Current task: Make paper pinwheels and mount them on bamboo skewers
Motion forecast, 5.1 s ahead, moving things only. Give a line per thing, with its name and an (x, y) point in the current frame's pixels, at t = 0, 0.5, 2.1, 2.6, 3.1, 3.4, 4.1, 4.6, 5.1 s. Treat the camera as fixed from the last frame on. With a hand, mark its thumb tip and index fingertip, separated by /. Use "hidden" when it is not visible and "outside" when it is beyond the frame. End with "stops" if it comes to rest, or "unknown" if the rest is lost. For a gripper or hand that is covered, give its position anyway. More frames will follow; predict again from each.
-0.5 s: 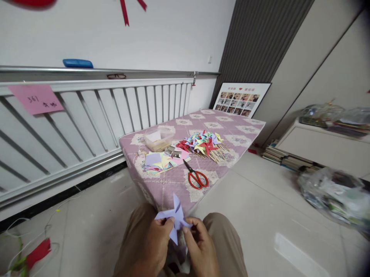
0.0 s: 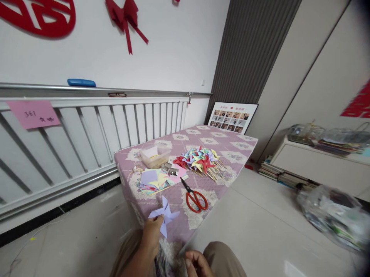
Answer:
lavender paper pinwheel: (164, 215) (170, 196) (172, 197) (171, 196) (165, 193) (163, 193) (164, 193) (164, 195) (167, 207)
left hand: (165, 213)/(167, 218) (167, 197)/(168, 201) (167, 200)/(169, 199) (166, 199)/(168, 197) (162, 194)/(163, 190) (161, 194)/(164, 194) (162, 195)/(164, 196) (163, 194)/(163, 200) (168, 208)/(168, 208)

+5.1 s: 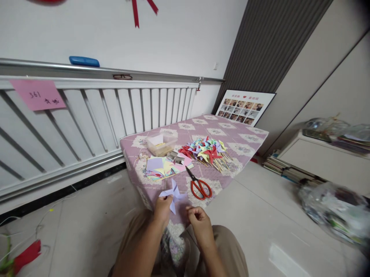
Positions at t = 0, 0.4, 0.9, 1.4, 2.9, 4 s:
lavender paper pinwheel: (173, 194) (178, 205) (182, 208) (185, 210) (188, 216) (190, 217)
small metal pin: hidden (190, 215) (195, 221) (196, 219) hidden hidden
left hand: (175, 194)/(175, 195) (179, 204)/(179, 203) (182, 209)/(183, 212) (183, 212)/(185, 216) (189, 220)/(191, 223) (186, 222)/(190, 223)
right hand: (189, 210)/(190, 215) (190, 213)/(192, 220) (197, 216)/(198, 225) (197, 220)/(196, 221) (194, 223)/(192, 228) (193, 224)/(200, 228)

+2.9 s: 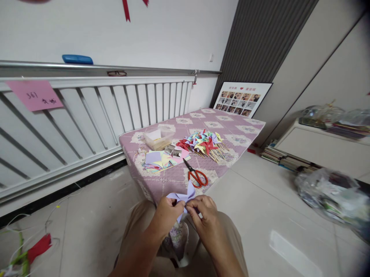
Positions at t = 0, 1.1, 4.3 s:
lavender paper pinwheel: (184, 199) (185, 200) (158, 196)
left hand: (184, 203)/(186, 205) (182, 205)/(185, 205) (158, 194)/(157, 196)
right hand: (189, 205)/(187, 209) (188, 205)/(194, 208) (169, 179)/(169, 182)

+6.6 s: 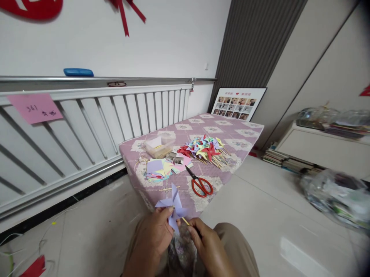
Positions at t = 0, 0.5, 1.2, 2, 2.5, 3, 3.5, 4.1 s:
lavender paper pinwheel: (174, 208) (176, 229) (172, 237) (168, 236) (167, 236) stops
bamboo skewer: (186, 222) (187, 228) (181, 241) (178, 241) (176, 242) stops
left hand: (174, 206)/(171, 205) (176, 222)/(174, 228) (173, 232)/(167, 234) (168, 229)/(164, 234) (168, 230)/(164, 235) (167, 231)/(163, 236) stops
right hand: (190, 227)/(189, 234) (189, 237)/(189, 245) (187, 248)/(187, 260) (185, 250)/(181, 259) (179, 250)/(181, 261) (180, 247)/(178, 259) (178, 248)/(178, 258) (177, 249)/(179, 260)

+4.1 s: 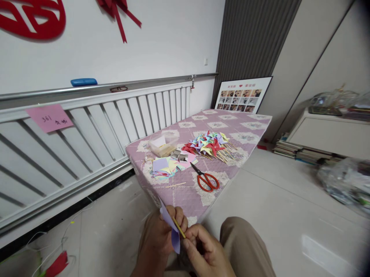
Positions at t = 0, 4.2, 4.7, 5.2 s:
lavender paper pinwheel: (172, 227) (228, 139) (223, 138) (223, 138)
bamboo skewer: (180, 231) (236, 146) stops
right hand: (184, 237)/(186, 247) (237, 151)/(238, 151) (242, 149)/(241, 149) (209, 179)/(207, 181)

